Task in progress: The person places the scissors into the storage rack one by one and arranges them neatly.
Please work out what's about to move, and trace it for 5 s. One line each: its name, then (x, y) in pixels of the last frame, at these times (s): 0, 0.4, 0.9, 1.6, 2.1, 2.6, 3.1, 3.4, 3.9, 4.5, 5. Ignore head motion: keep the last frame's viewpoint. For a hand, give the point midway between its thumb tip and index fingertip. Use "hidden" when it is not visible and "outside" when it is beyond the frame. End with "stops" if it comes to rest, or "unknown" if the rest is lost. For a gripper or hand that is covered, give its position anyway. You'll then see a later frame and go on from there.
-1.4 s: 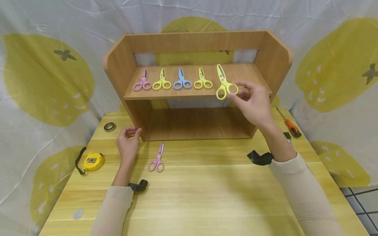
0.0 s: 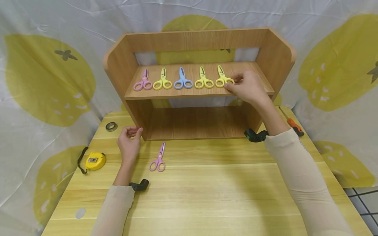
pink scissors: (159, 158) (159, 158) (159, 158) (159, 158) (159, 158) (159, 158) (159, 158) (160, 157) (163, 156) (173, 149) (199, 122)
right hand: (224, 82) (228, 83) (198, 127) (168, 158) (162, 163) (157, 165) (154, 169) (156, 167) (161, 161) (175, 155) (204, 132)

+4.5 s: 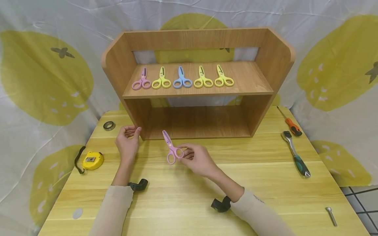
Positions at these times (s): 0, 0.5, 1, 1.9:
pink scissors: (172, 148) (198, 122) (243, 78) (247, 77)
right hand: (174, 155) (203, 131) (246, 89) (248, 77)

